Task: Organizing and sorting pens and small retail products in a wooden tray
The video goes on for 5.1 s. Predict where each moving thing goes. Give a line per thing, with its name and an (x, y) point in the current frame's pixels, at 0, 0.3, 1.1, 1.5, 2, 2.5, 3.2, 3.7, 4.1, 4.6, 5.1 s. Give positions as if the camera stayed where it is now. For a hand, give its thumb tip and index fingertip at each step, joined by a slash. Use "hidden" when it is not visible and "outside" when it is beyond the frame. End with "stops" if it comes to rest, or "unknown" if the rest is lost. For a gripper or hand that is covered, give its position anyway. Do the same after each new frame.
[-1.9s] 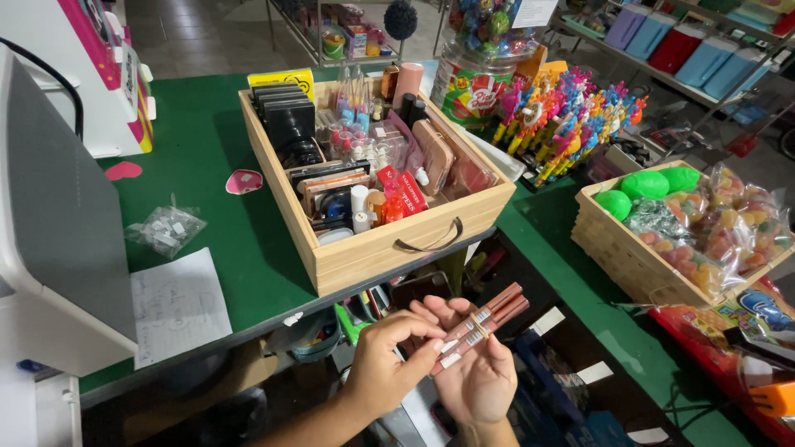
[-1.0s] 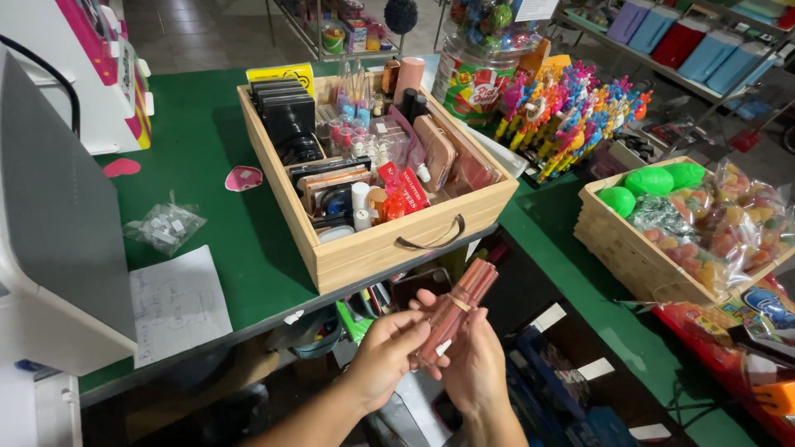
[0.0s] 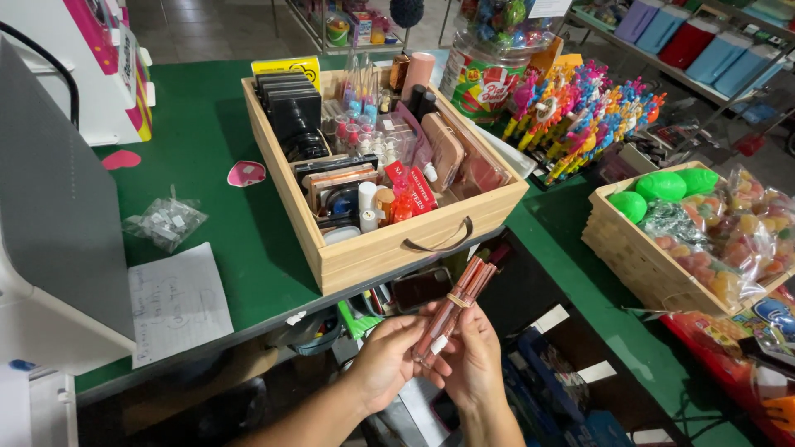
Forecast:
bunch of pink lip liner pencils: (455, 309) (454, 309) (411, 355) (424, 361) (426, 354) (429, 371) (423, 381) (424, 388) (424, 376) (425, 377) (422, 371)
tan rubber band: (458, 299) (458, 301) (422, 370) (435, 368) (428, 357) (426, 365) (423, 376) (423, 388) stops
left hand: (428, 319)/(450, 332) (432, 324)/(443, 346) (445, 399)/(446, 359) (438, 388)/(431, 356) (444, 331)/(443, 329) (451, 333)/(451, 342) (448, 310)/(443, 332) (447, 308)/(438, 339) (439, 302)/(433, 329) stops
right hand: (468, 310)/(435, 306) (467, 311)/(442, 309) (406, 391)/(411, 390) (415, 401)/(416, 384) (413, 401)/(424, 346) (422, 383)/(410, 380) (446, 377)/(436, 370) (433, 398)/(432, 400) (434, 407)/(432, 411) (415, 441)/(437, 409) (409, 427)/(433, 410)

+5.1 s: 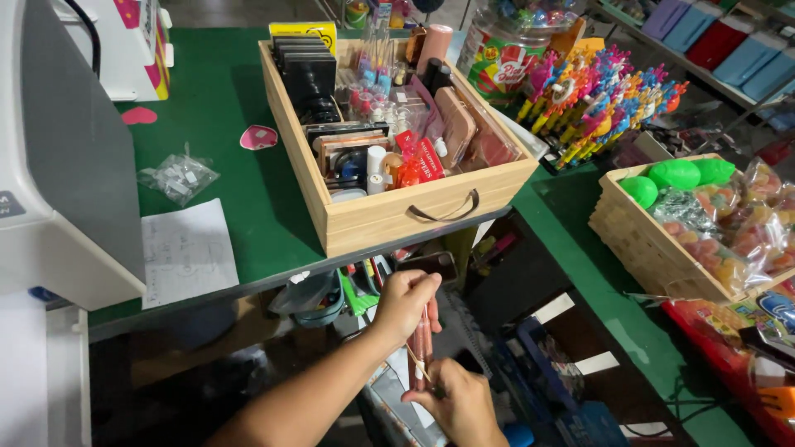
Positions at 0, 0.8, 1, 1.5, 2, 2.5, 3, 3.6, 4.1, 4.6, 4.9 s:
bunch of pink lip liner pencils: (420, 345) (434, 360) (439, 368) (439, 367) (418, 344) (438, 360) (436, 355) (440, 341) (450, 371) (451, 365) (445, 355)
tan rubber band: (419, 364) (434, 386) (438, 392) hidden hidden hidden (436, 371) (446, 383) hidden hidden hidden
left hand: (439, 277)/(432, 305) (456, 291)/(446, 321) (463, 298)/(453, 325) (468, 310)/(454, 334) (442, 279)/(434, 295) (468, 324)/(449, 329) (463, 309)/(450, 316) (457, 294)/(447, 303) (472, 337)/(459, 340) (453, 316)/(447, 323) (451, 299)/(449, 304)
right hand: (404, 398)/(428, 385) (437, 342)/(423, 392) (452, 362)/(423, 388) (436, 367)/(415, 336) (419, 419)/(413, 413) (434, 370)/(422, 367) (468, 368)/(422, 358) (451, 383)/(428, 399) (443, 391)/(427, 393) unknown

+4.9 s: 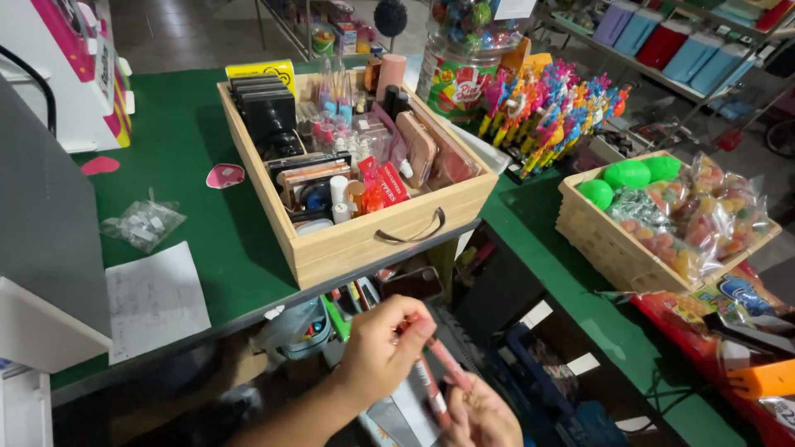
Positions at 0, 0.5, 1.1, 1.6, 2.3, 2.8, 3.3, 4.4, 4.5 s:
bunch of pink lip liner pencils: (430, 372) (416, 347) (424, 356) (417, 359) (417, 354) (417, 347) (389, 345) (397, 358) (397, 359)
pair of pink lip liner pencils: hidden hidden hidden hidden hidden hidden (432, 334) (472, 354) (476, 356)
left hand: (426, 316)/(426, 322) (416, 305)/(416, 313) (419, 301)/(430, 306) (429, 303)/(424, 311) (424, 292)/(414, 302) (421, 296)/(413, 304) (407, 296)/(419, 281) (392, 267)/(431, 268) (390, 266)/(429, 264)
right hand: (465, 401)/(445, 370) (535, 356)/(514, 340) (560, 301)/(552, 290) (451, 375)/(429, 373) (448, 380)/(417, 364) (426, 405)/(418, 357) (435, 390)/(426, 361) (429, 398)/(435, 394) (428, 396)/(439, 395)

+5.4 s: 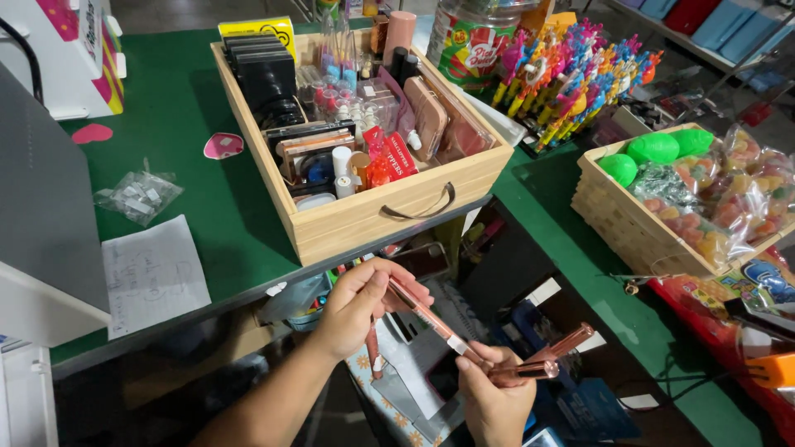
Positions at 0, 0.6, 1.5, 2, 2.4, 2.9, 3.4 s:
pair of pink lip liner pencils: (542, 359) (532, 353) (508, 354) (500, 350) (500, 350) (504, 345) (507, 338)
peach lip liner pencil: (435, 323) (441, 326) (455, 340) (450, 339) (450, 340) (450, 338) (413, 338)
left hand: (386, 274)/(412, 282) (404, 301)/(412, 294) (445, 334)/(435, 336) (433, 335)/(430, 336) (425, 340)/(433, 334) (423, 331)/(426, 331) (287, 341)/(282, 336)
right hand: (461, 359)/(475, 346) (479, 344)/(476, 333) (459, 351)/(467, 333) (456, 350)/(462, 332) (457, 349)/(462, 332) (457, 348)/(464, 328) (458, 339)/(462, 321)

